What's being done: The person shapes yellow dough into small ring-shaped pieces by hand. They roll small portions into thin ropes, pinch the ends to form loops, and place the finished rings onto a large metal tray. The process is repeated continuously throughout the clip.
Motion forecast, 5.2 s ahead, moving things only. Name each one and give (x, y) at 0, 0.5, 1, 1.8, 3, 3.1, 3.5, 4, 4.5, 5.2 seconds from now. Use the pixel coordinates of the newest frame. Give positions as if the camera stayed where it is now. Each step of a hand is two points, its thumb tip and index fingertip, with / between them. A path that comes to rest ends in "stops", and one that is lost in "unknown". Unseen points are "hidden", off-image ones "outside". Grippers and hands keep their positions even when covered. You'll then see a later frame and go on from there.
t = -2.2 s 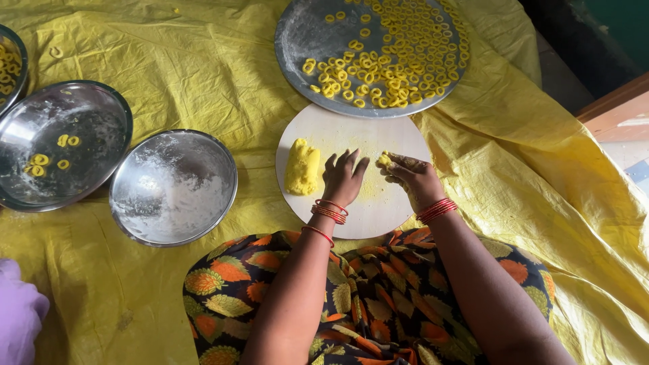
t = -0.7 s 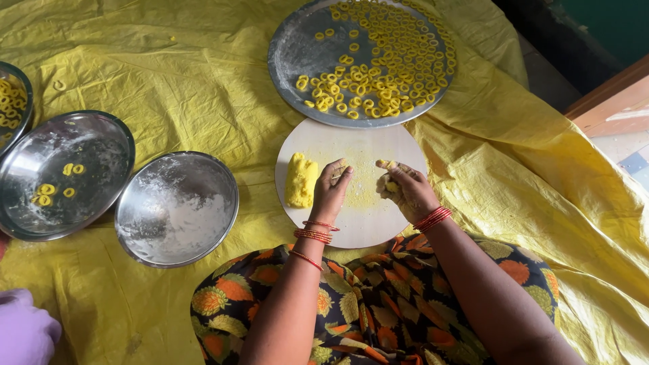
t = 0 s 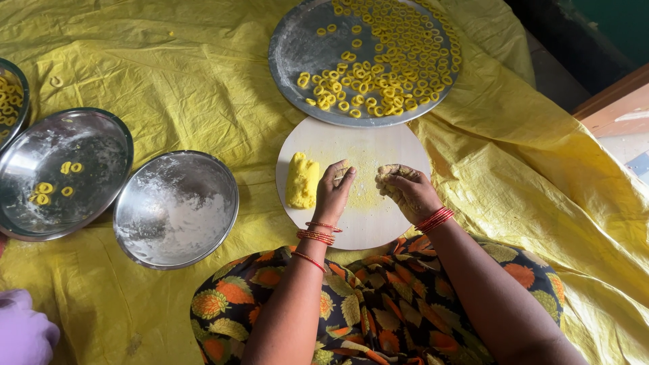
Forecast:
small yellow dough piece (rope/ring): (385, 178) (390, 180) (359, 185) hidden hidden hidden (352, 191) (332, 195) (336, 196) (329, 197)
left hand: (355, 169)/(347, 162) (340, 160)/(353, 157) (311, 163)/(343, 144) (336, 180)/(359, 155) (303, 171)/(339, 153) (297, 168)/(333, 151) (303, 172)/(356, 154) (290, 174)/(331, 148) (280, 174)/(320, 143) (279, 175)/(318, 142)
right hand: (389, 177)/(382, 173) (392, 170)/(381, 168) (365, 197)/(361, 181) (377, 207)/(380, 166) (353, 245)/(351, 194) (351, 253)/(345, 202) (385, 187)/(369, 158) (348, 242)/(345, 190) (379, 215)/(354, 186) (355, 241)/(346, 194)

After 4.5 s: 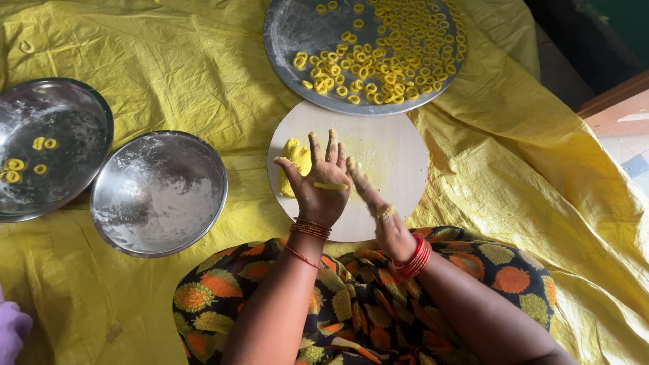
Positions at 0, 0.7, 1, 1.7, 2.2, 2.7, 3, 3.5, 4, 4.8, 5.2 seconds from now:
small yellow dough piece (rope/ring): (331, 187) (325, 189) (337, 181) (337, 177) (336, 184) (349, 187) (361, 186) (333, 153) (325, 148) (351, 158) (356, 167)
left hand: (273, 162)/(316, 129) (272, 163)/(314, 128) (287, 160)/(340, 130) (293, 158)/(339, 129) (276, 160)/(329, 130) (336, 153)/(352, 147) (365, 180)/(369, 182) (321, 145)/(333, 142) (310, 141)/(320, 132) (321, 150)/(351, 149) (319, 155)/(348, 148)
right hand: (378, 211)/(352, 177) (352, 236)/(342, 186) (369, 205)/(357, 161) (353, 233)/(367, 171) (362, 213)/(364, 173) (366, 187)/(367, 178) (373, 185)/(373, 174) (381, 173)/(381, 166) (368, 198)/(343, 180) (371, 171)/(371, 157) (365, 179)/(366, 167)

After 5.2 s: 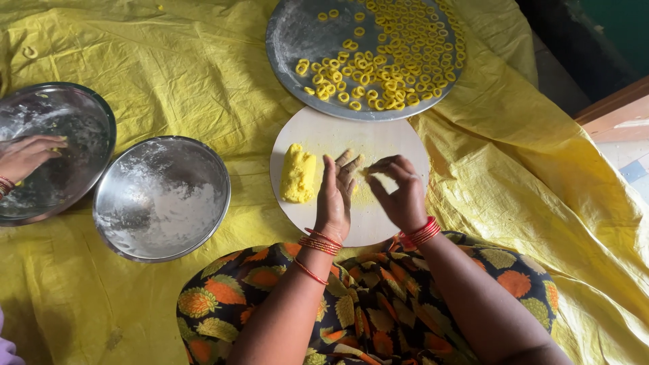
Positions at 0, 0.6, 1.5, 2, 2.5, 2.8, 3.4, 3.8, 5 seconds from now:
small yellow dough piece (rope/ring): (360, 169) (346, 177) (326, 187) (333, 185) (322, 191) (333, 186) (335, 192) (332, 191) (327, 194)
left hand: (324, 157)/(351, 151) (310, 163)/(351, 143) (258, 163)/(307, 128) (282, 164)/(327, 132) (260, 162)/(304, 119) (275, 161)/(322, 124) (273, 160)/(319, 121) (286, 165)/(332, 128) (274, 164)/(321, 126)
right hand: (368, 181)/(370, 170) (352, 220)/(357, 170) (383, 235)/(372, 176) (346, 247)/(346, 186) (352, 255)/(357, 188) (348, 245)/(357, 180) (390, 234)/(393, 166) (347, 250)/(351, 186) (350, 248)/(353, 185)

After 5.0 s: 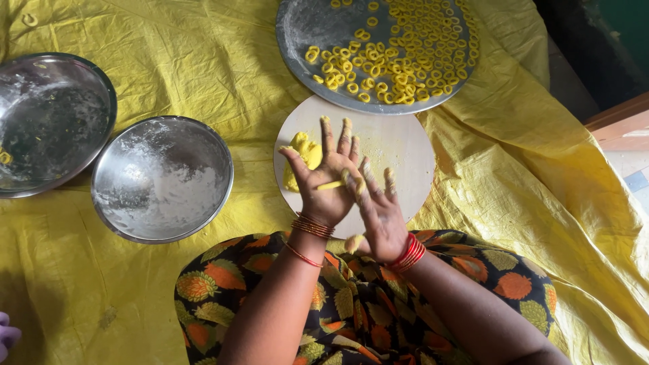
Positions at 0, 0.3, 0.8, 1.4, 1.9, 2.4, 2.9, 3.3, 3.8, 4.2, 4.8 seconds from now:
small yellow dough piece (rope/ring): (331, 186) (327, 189) (337, 186) (340, 183) (326, 184) (329, 182) (335, 184) (340, 185) (335, 189) (339, 179) (387, 161)
left hand: (278, 151)/(328, 115) (274, 150)/(321, 111) (294, 155)/(342, 121) (281, 152)/(335, 115) (268, 152)/(319, 109) (265, 148)/(312, 108) (284, 152)/(330, 115) (287, 152)/(334, 117) (283, 150)/(331, 114) (285, 149)/(334, 118) (370, 173)/(380, 156)
right hand: (351, 242)/(359, 178) (361, 243)/(360, 182) (347, 248)/(353, 184) (377, 246)/(396, 171) (356, 257)/(368, 190) (375, 254)/(406, 185) (350, 262)/(375, 195) (359, 249)/(384, 182) (340, 271)/(350, 197) (364, 195)/(366, 174) (410, 159)/(409, 148)

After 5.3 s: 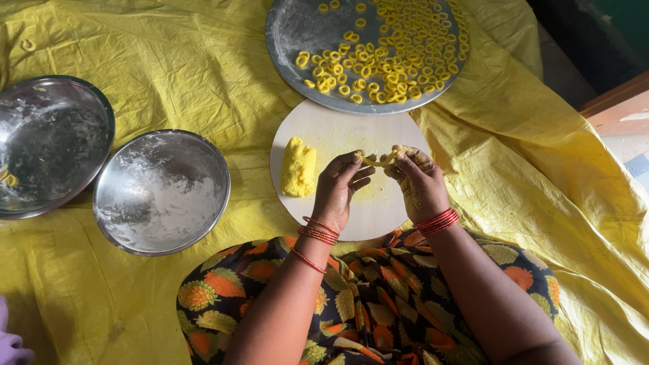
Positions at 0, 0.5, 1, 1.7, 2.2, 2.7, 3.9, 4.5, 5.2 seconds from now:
small yellow dough piece (rope/ring): (376, 163) (375, 171) (375, 175) (372, 173) (371, 176) (370, 175) (372, 176) (372, 176) (379, 179)
left hand: (357, 160)/(362, 155) (363, 165)/(365, 158) (371, 172)/(373, 170) (363, 165)/(366, 170) (365, 171)/(364, 170) (367, 170)/(367, 170) (366, 170)/(366, 164) (370, 170)/(369, 161) (373, 175)/(370, 157)
right hand: (400, 159)/(396, 151) (385, 169)/(386, 158) (382, 174)/(381, 163) (383, 174)/(382, 159) (379, 176)/(378, 164) (380, 176)/(378, 163) (381, 175)/(379, 162) (377, 181)/(378, 165) (384, 178)/(383, 170)

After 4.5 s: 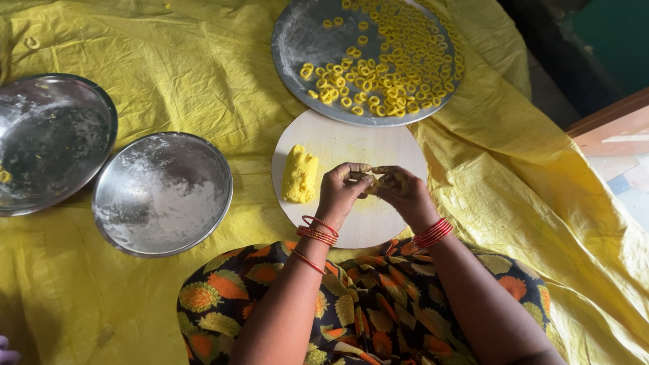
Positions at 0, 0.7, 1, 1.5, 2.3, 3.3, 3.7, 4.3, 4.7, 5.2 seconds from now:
small yellow dough scrap: hidden hidden hidden hidden hidden (363, 194) (363, 194) (368, 200) (365, 184) (375, 181)
left hand: (371, 179)/(369, 171) (374, 184)/(371, 167) (372, 180)/(370, 168) (373, 179)/(371, 178) (372, 175)/(361, 161) (360, 155)/(334, 133) (364, 165)/(345, 145) (363, 184)/(352, 170) (366, 185)/(363, 183) (371, 180)/(372, 178)
right hand: (377, 191)/(378, 175) (384, 188)/(382, 180) (391, 180)/(382, 174) (387, 185)/(384, 173) (382, 189)/(380, 175) (377, 190)/(376, 171) (368, 204)/(365, 191) (368, 205)/(366, 193) (370, 189)/(371, 175) (378, 188)/(382, 174)

